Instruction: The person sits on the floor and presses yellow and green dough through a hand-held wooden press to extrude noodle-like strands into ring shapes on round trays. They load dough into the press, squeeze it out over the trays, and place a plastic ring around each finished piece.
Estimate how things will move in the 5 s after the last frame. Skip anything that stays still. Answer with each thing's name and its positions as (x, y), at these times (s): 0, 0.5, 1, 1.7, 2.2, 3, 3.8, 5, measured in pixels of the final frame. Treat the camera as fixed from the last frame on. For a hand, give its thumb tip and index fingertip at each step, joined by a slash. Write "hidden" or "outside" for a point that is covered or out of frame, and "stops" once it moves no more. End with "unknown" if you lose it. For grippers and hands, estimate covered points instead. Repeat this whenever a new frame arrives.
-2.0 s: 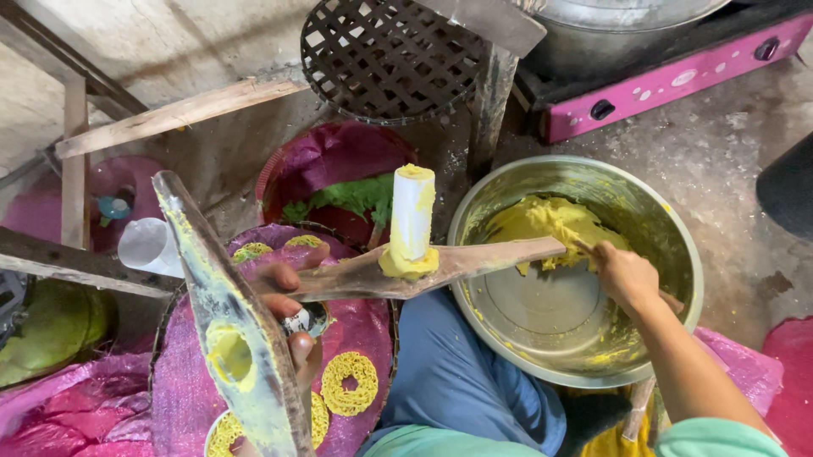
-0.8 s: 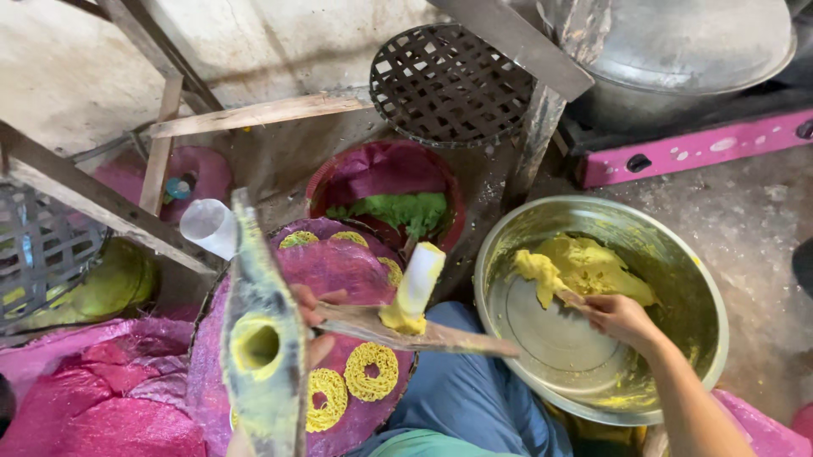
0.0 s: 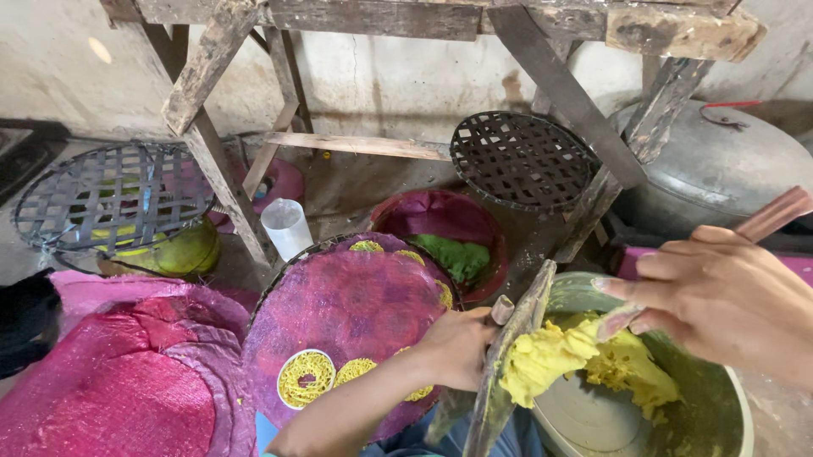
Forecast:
wooden press handle with dough barrel: (511, 359) (502, 341) (464, 303) (465, 318) (452, 304) (483, 324) (444, 293) (402, 282)
wooden press handle with white plunger: (455, 404) (526, 372) (483, 365) (486, 360) (471, 369) (505, 367) (481, 338) (459, 351)
wooden spatula: (661, 294) (639, 286) (647, 315) (598, 319) (595, 310) (611, 328) (571, 315) (637, 335)
left hand: (501, 371)/(508, 339) (507, 346)/(505, 314) (484, 316)/(471, 288) (475, 320)/(467, 295) (466, 306)/(464, 284) (491, 328)/(480, 305) (464, 290)/(458, 272) (434, 297)/(432, 277)
right hand: (647, 325)/(608, 278) (626, 310)/(595, 269) (657, 326)/(643, 308) (615, 332)/(617, 310) (616, 330)/(627, 305) (547, 326)/(529, 308) (577, 331)/(582, 320) (638, 317)/(649, 314)

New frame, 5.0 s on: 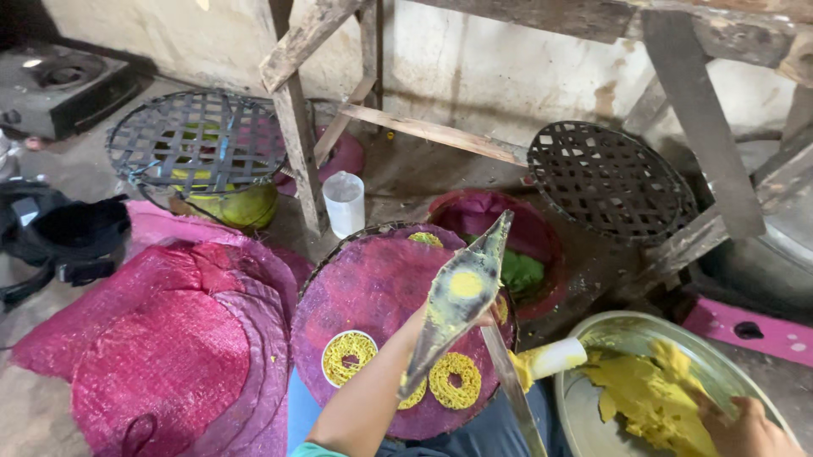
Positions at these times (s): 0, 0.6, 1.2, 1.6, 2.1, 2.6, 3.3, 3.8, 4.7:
wooden press handle with dough barrel: (462, 289) (399, 341) (366, 332) (374, 299) (359, 309) (198, 403) (203, 396) (262, 353) (360, 282)
wooden press handle with white plunger: (511, 374) (522, 333) (448, 289) (414, 272) (378, 292) (132, 433) (141, 424) (209, 374) (393, 242)
white plastic ring: (351, 359) (351, 359) (351, 359) (351, 359) (351, 359) (347, 357) (330, 305) (309, 297) (309, 297)
left hand: (494, 312)/(495, 291) (414, 360)/(421, 306) (374, 345)/(375, 309) (379, 328)/(371, 298) (369, 340)/(358, 308) (242, 393)/(218, 370) (250, 396)/(225, 375) (249, 376)/(243, 345) (260, 188)/(303, 159)
right hand: (707, 382)/(720, 381) (546, 346)/(505, 335) (436, 327)/(448, 253) (424, 365)/(410, 288) (397, 356)/(398, 269) (376, 335)/(382, 334) (366, 294)/(373, 291) (356, 304)/(361, 289) (465, 260)/(436, 303)

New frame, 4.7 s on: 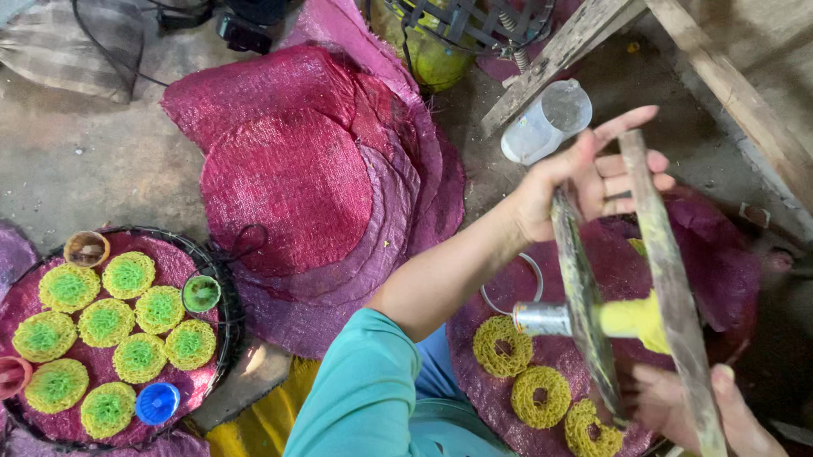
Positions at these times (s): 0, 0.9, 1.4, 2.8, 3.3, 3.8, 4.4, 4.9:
wooden press handle with dough barrel: (582, 311) (552, 262) (521, 273) hidden (448, 238) (593, 351) (554, 318) (574, 313)
wooden press handle with white plunger: (676, 311) (600, 259) (567, 273) (400, 271) (491, 292) (655, 359) (595, 321) (618, 334)
white plastic ring: (512, 283) (512, 283) (512, 283) (551, 322) stops
left hand: (575, 138)/(645, 115) (490, 107)/(535, 112) (460, 107)/(516, 112) (442, 259)/(434, 222) (485, 311)/(493, 270) (580, 147)/(685, 178) (527, 161)/(572, 174) (548, 168)/(582, 194)
right hand: (725, 370)/(627, 365) (640, 317)/(601, 320) (607, 339)/(568, 324) (586, 327)/(593, 330) (589, 381)/(576, 342) (676, 405)/(626, 409) (630, 367)/(607, 384) (651, 378)/(639, 409)

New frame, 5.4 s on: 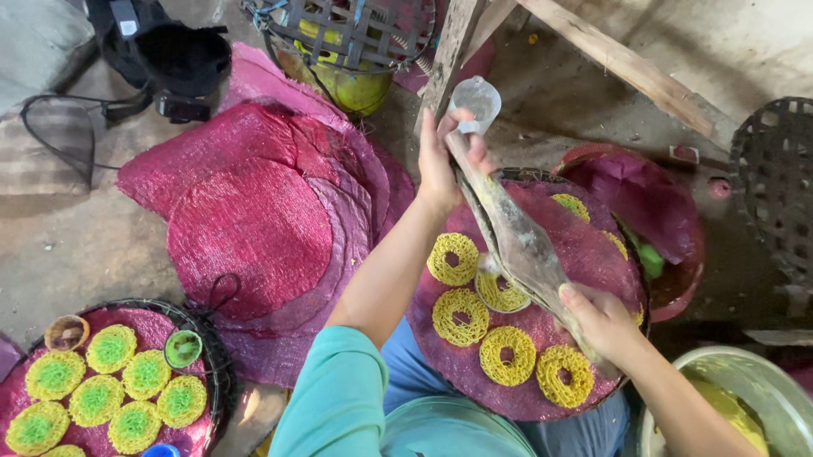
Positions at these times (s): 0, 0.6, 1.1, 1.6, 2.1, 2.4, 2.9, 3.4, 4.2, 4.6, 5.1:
wooden press handle with dough barrel: (489, 241) (417, 298) (364, 339) (369, 351) (370, 354) (370, 359) (475, 383) (635, 418) (628, 344) (575, 241) (620, 209)
wooden press handle with white plunger: (526, 251) (419, 266) (318, 293) (320, 305) (323, 310) (322, 317) (354, 327) (776, 401) outside (644, 369) (645, 361)
white plastic ring: (503, 284) (503, 284) (510, 275) (493, 284) (549, 310) (546, 313) (552, 317) stops
left hand: (421, 112)/(465, 119) (444, 268)/(446, 245) (330, 268)/(350, 250) (324, 277)/(353, 260) (331, 285)/(358, 265) (335, 290)/(361, 270) (371, 309)/(384, 282) (624, 388)/(616, 361) (665, 394)/(685, 336) (577, 292)/(585, 248) (605, 275)/(611, 238)
right hand: (567, 294)/(555, 304) (537, 273)/(542, 272) (537, 278)/(541, 280) (525, 282)/(530, 283) (581, 315)/(585, 313) (577, 320)/(582, 320) (593, 319)/(604, 316) (733, 418)/outside outside outside outside

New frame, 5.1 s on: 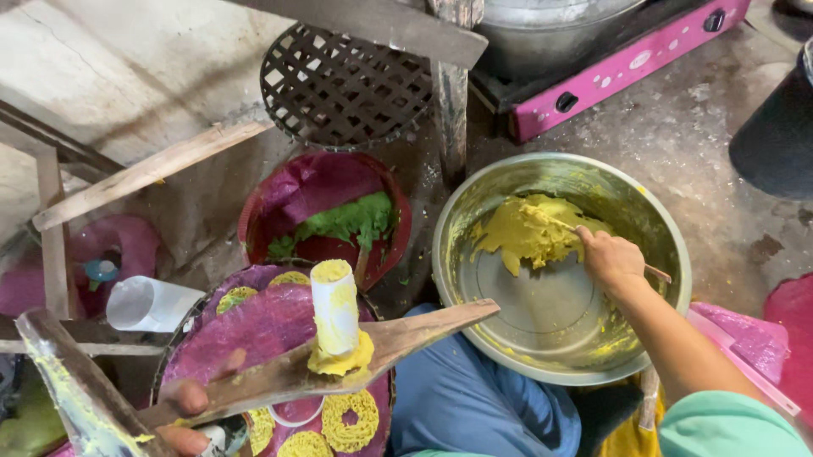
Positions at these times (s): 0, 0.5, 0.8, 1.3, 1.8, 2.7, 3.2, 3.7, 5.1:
wooden press handle with dough barrel: (83, 400) (86, 411) (111, 412) (274, 401) (385, 382) (378, 369) (312, 364) (364, 376) (321, 322)
wooden press handle with white plunger: (338, 359) (333, 398) (348, 399) (363, 410) outside (394, 447) (376, 409) outside (394, 375)
wooden spatula: (603, 248) (570, 250) (539, 267) (525, 273) (490, 266) (470, 353) (433, 272) (468, 283) (427, 327)
left hand: (166, 423)/(151, 384) (152, 434)/(141, 396) (212, 422)/(206, 383) (317, 385)/(299, 353) (387, 389)/(369, 347) (376, 374)/(357, 336) (327, 362)/(315, 326) (367, 386)/(346, 345) (328, 318)/(313, 298)
right hand: (593, 249)/(583, 238) (553, 241)/(550, 234) (526, 262)/(518, 253) (557, 289)/(532, 274) (486, 328)/(434, 303) (422, 400)/(375, 400) (458, 296)/(456, 266) (472, 314)/(480, 288) (408, 350)/(408, 342)

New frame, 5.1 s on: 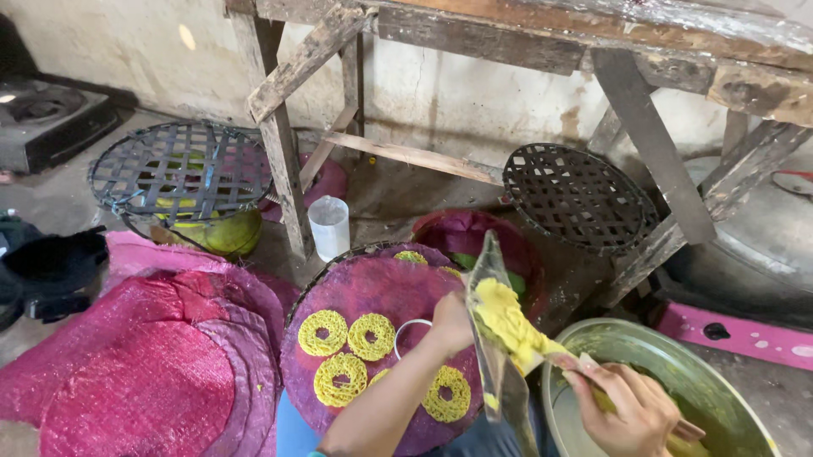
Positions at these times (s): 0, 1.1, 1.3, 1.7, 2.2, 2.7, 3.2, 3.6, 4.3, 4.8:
wooden press handle with dough barrel: (490, 317) (496, 307) (499, 310) (374, 303) (321, 314) (526, 341) (473, 318) (401, 308) (413, 333) (414, 337)
wooden press handle with white plunger: (514, 394) (512, 416) (515, 413) (463, 386) (447, 382) (560, 370) (523, 368) (520, 409) (470, 321) (452, 318)
wooden spatula: (591, 372) (594, 400) (587, 412) (697, 404) (673, 414) (674, 440) (674, 440) (674, 440) hidden hidden
left hand: (503, 317)/(492, 300) (497, 319)/(489, 305) (499, 320)/(491, 303) (406, 317)/(410, 290) (371, 342)/(366, 316) (531, 347)/(534, 313) (492, 322)/(492, 288) (425, 362)/(441, 325) (421, 355)/(421, 332) (420, 354)/(418, 334)
right hand: (575, 373)/(589, 364) (613, 419)/(616, 395) (610, 428)/(614, 405) (709, 438)/(717, 407) (645, 407)/(663, 380) outside (603, 437)/(604, 409) (531, 395)/(510, 365) (473, 394)/(490, 326) (452, 386)/(464, 325)

